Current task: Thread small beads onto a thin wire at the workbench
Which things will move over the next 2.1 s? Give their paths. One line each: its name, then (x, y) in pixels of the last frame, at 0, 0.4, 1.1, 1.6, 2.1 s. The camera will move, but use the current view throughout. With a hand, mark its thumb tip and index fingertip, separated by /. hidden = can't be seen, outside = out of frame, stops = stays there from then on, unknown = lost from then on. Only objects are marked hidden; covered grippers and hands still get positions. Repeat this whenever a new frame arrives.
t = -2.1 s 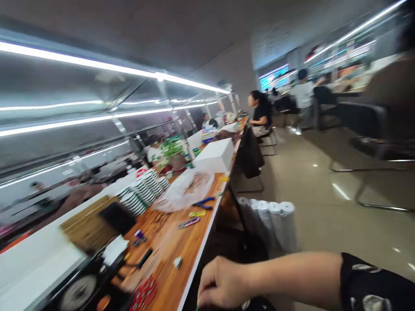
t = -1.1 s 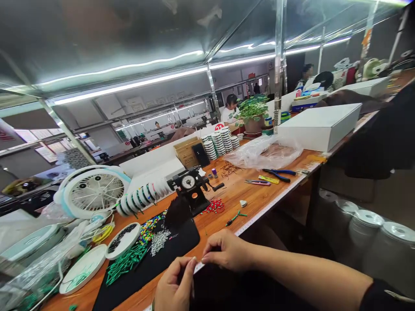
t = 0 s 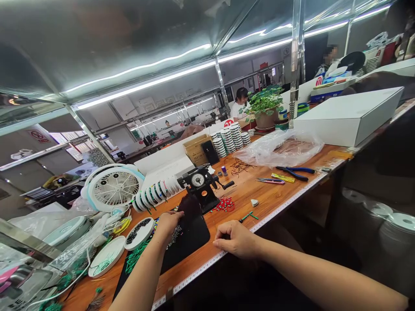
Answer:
thin dark wire with green and black beads: (241, 220) (214, 228) (217, 234) (217, 244) (238, 223)
left hand: (183, 207)/(182, 215) (211, 233)/(212, 238) (229, 250)/(226, 254) (203, 249)/(207, 247) (206, 250)/(207, 267)
right hand: (217, 244)/(219, 249) (216, 233)/(216, 239) (216, 241)/(216, 243) (215, 241)/(217, 246) (217, 254)/(215, 261)

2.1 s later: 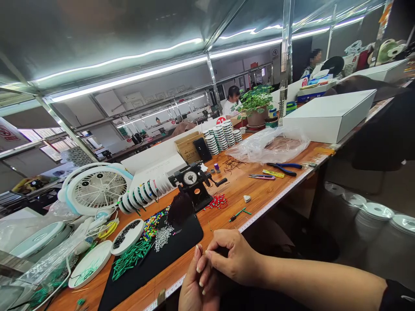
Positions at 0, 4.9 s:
thin dark wire with green and black beads: (231, 220) (221, 220)
right hand: (210, 253)/(209, 261) (218, 237)/(221, 234)

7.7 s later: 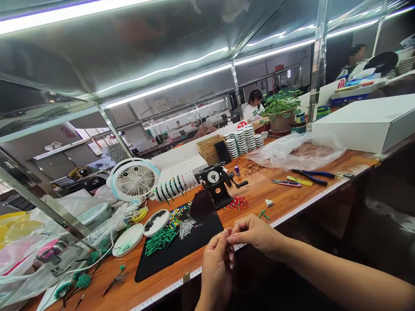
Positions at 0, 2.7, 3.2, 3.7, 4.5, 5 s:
thin dark wire with green and black beads: (232, 233) hidden hidden (234, 218) (229, 221) (234, 219)

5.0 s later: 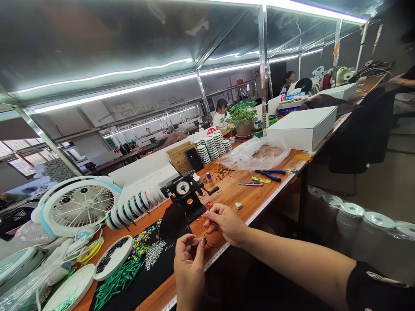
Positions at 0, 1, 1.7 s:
left hand: (203, 240)/(193, 237) (209, 241)/(203, 239) (209, 242)/(204, 241)
right hand: (205, 211)/(208, 217) (211, 236)/(210, 240) (212, 237)/(208, 241)

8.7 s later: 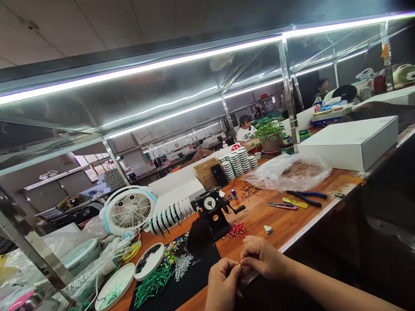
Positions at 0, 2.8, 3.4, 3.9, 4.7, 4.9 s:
thin dark wire with green and black beads: (241, 264) (244, 265) (230, 253) (223, 263) (219, 271) (224, 266)
left hand: (241, 263)/(241, 273) (224, 273)/(222, 285) (221, 273)/(218, 282) (224, 271)/(221, 281) (215, 272)/(214, 280) (214, 270)/(213, 278)
right hand: (243, 261)/(246, 266) outside (231, 268)/(232, 271) (223, 262)/(226, 265) (224, 284)/(229, 282) (229, 269)/(228, 272)

